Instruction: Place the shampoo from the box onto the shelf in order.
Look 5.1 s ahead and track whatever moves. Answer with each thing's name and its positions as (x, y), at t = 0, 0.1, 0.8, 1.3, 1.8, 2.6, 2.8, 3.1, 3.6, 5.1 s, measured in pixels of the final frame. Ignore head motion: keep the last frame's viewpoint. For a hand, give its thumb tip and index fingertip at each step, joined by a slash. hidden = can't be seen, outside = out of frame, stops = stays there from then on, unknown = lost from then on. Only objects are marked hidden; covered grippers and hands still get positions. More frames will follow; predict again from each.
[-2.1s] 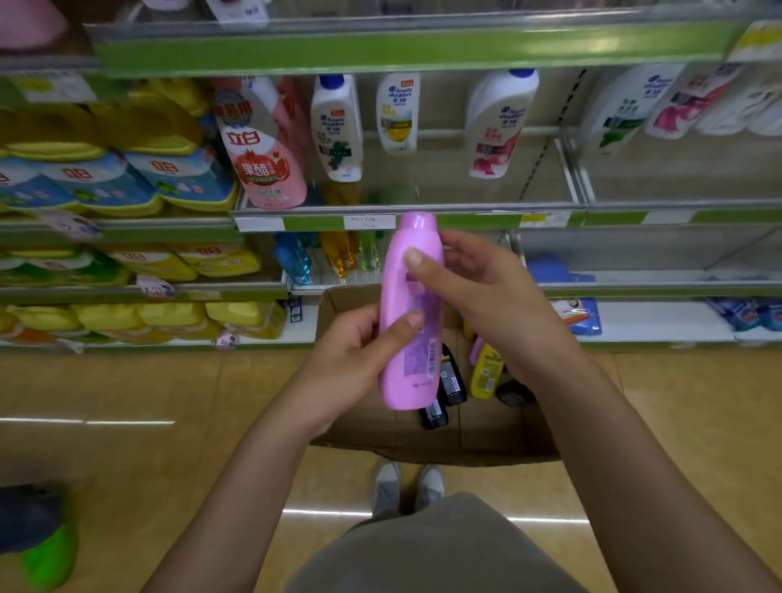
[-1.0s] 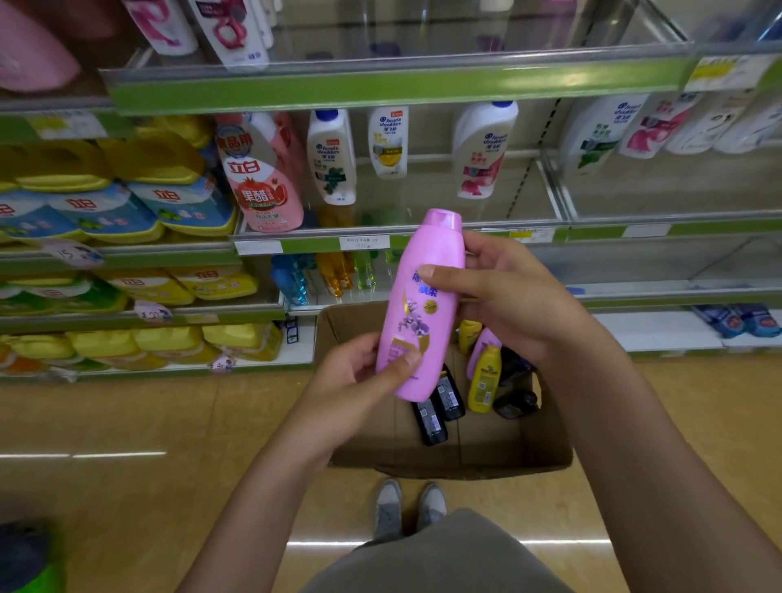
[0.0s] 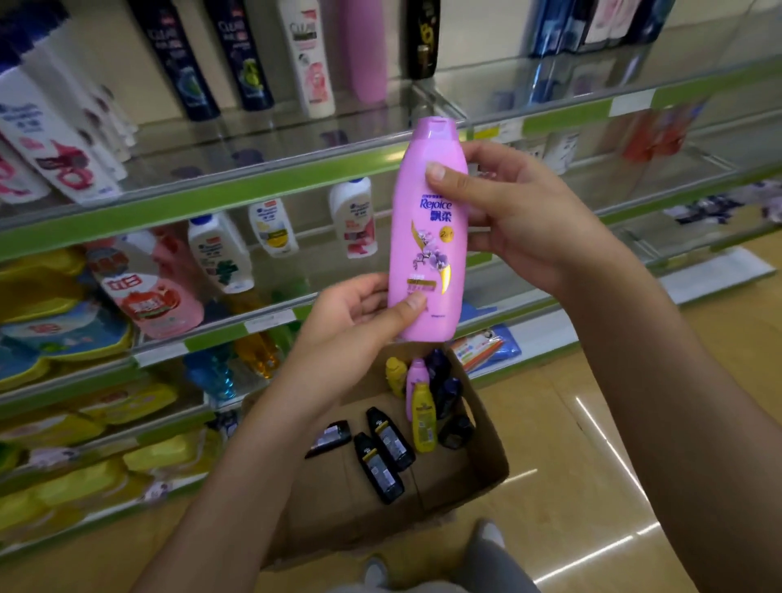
pink Rejoice shampoo bottle: (429, 231) (468, 211) (568, 93) (453, 61) (389, 56) (375, 49) (375, 49) (376, 49) (377, 55) (377, 55)
left hand: (421, 304)/(417, 278) (459, 284)/(452, 259) (568, 161)/(546, 141) (449, 122)/(449, 101) (389, 107)/(381, 96) (372, 98)/(371, 82) (374, 98)/(370, 85) (375, 96)/(370, 86) (363, 84)/(345, 76) (261, 409)/(259, 399)
right hand: (429, 180)/(426, 171) (475, 157)/(459, 147) (587, 40)/(557, 40) (462, 30)/(450, 22) (392, 37)/(387, 20) (375, 32)/(369, 15) (375, 32)/(369, 15) (376, 33)/(370, 16) (387, 37)/(400, 22) (299, 367)/(304, 357)

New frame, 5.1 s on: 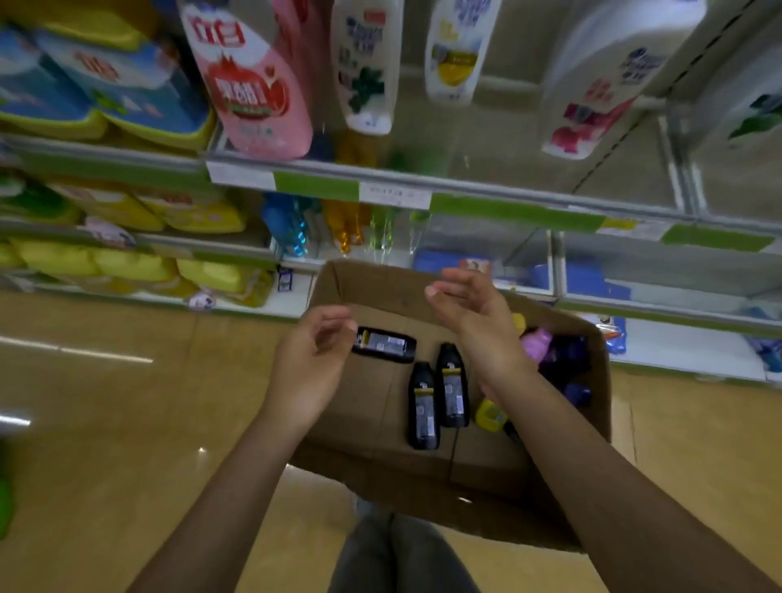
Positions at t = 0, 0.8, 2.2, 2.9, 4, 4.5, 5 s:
black sunflower shampoo bottle: (381, 344) (376, 342) (400, 298) (620, 322) hidden hidden hidden
left hand: (354, 325)/(356, 311) (356, 368)/(360, 361) (399, 298)/(400, 279) (586, 354)/(581, 262) unknown
right hand: (428, 292)/(436, 276) (392, 364)/(400, 331) (418, 381)/(447, 315) unknown

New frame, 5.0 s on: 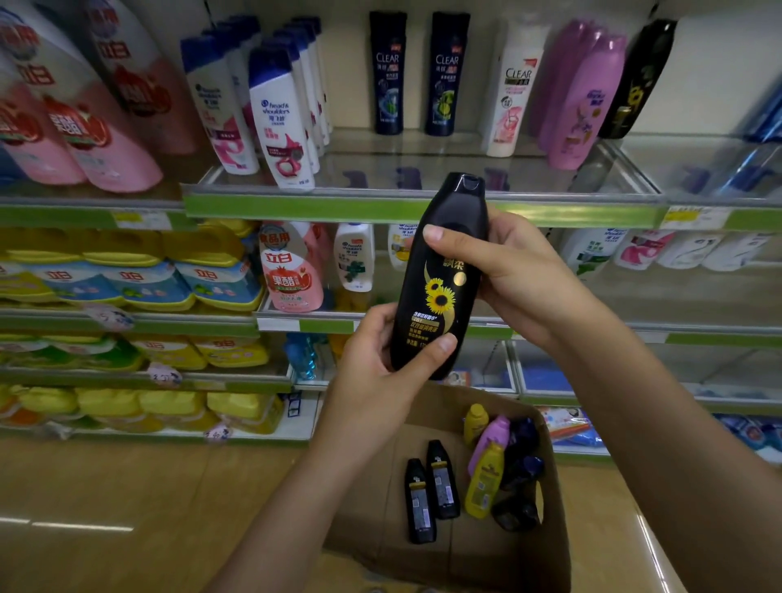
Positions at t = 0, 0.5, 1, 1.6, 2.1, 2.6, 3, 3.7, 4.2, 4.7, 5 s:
black sunflower shampoo bottle: (440, 276) (429, 239) (487, 229) (651, 182) (679, 125) (643, 119) (632, 105) (634, 97) (634, 96) (634, 105) (634, 105)
left hand: (452, 342)/(430, 307) (409, 292)/(410, 269) (470, 280)/(470, 255) (668, 221)/(663, 202) (697, 162)/(684, 143) (644, 155)/(639, 140) (629, 138)/(618, 127) (631, 131)/(622, 120) (637, 126)/(625, 117) (664, 125)/(653, 118) (676, 142)/(664, 132)
right hand: (427, 238)/(421, 227) (404, 192)/(401, 176) (503, 166)/(479, 164) (720, 128)/(681, 124) (745, 80)/(723, 71) (690, 94)/(687, 76) (672, 84)/(665, 67) (670, 77)/(664, 61) (668, 78)/(668, 60) (707, 90)/(721, 69) (729, 113)/(739, 87)

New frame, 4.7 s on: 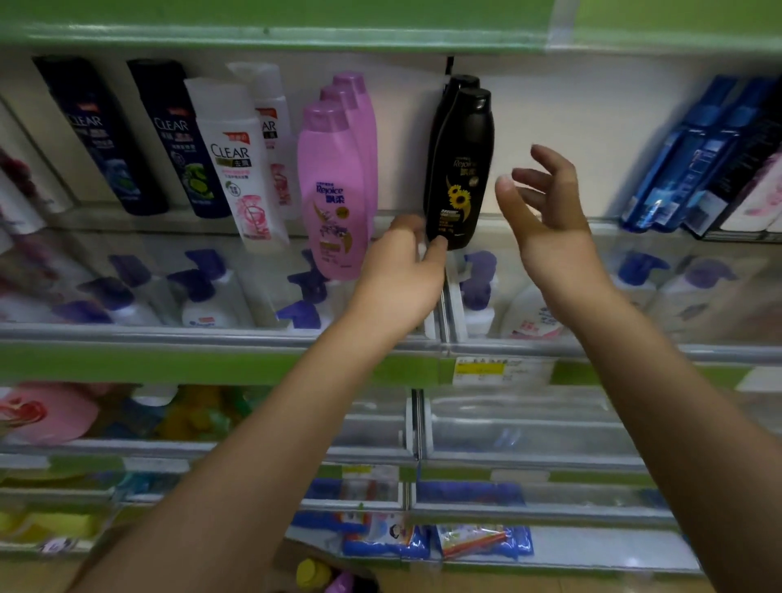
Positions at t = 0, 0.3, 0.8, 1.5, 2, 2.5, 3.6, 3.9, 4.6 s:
left hand: (442, 230)/(436, 216) (389, 288)/(388, 262) outside outside outside outside outside outside outside
right hand: (501, 180)/(530, 147) (470, 243)/(502, 193) outside/(235, 526) outside outside outside outside outside outside

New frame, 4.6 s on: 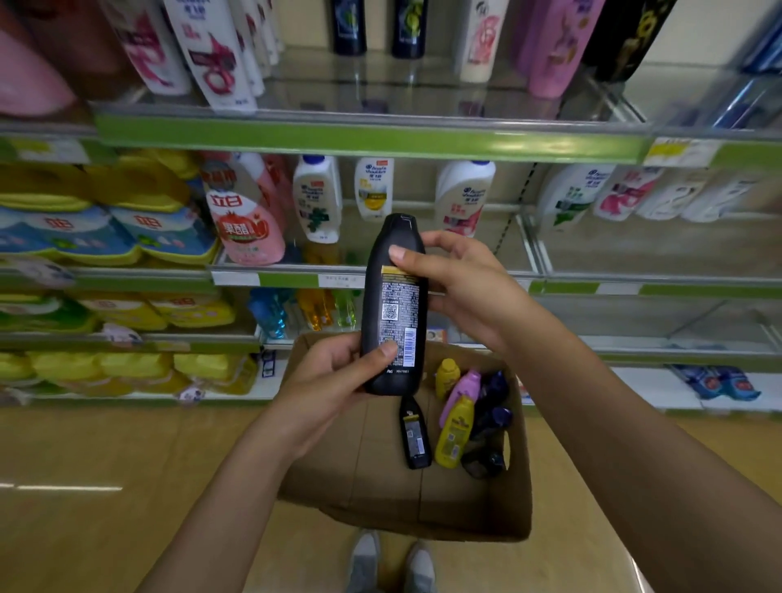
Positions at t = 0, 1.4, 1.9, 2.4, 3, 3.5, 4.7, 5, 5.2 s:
black sunflower shampoo bottle: (395, 306) (415, 235) (452, 220) (531, 190) (688, 97) (686, 36) (643, 30) stops
left hand: (393, 352)/(402, 336) (410, 304)/(409, 275) (444, 285)/(432, 260) (502, 264)/(498, 232) (684, 147)/(682, 105) (677, 86)/(663, 65) (632, 77)/(623, 57) (637, 76)/(626, 56) (646, 78)/(631, 54)
right hand: (390, 256)/(401, 245) (413, 204)/(408, 186) (464, 117)/(440, 142) (594, 112)/(546, 122) (773, 24)/(733, 30) outside outside outside outside

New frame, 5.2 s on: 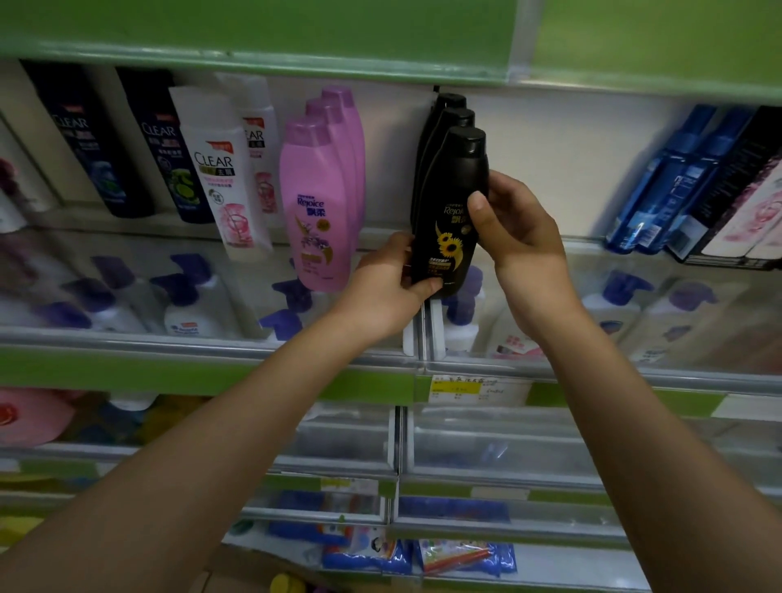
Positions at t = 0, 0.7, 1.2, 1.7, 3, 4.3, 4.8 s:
black sunflower shampoo bottle: (450, 213) (445, 241) stops
left hand: (439, 277)/(425, 244) (306, 370)/(309, 326) outside outside outside outside outside
right hand: (470, 197)/(472, 176) (413, 284)/(450, 246) outside/(184, 556) outside outside outside outside

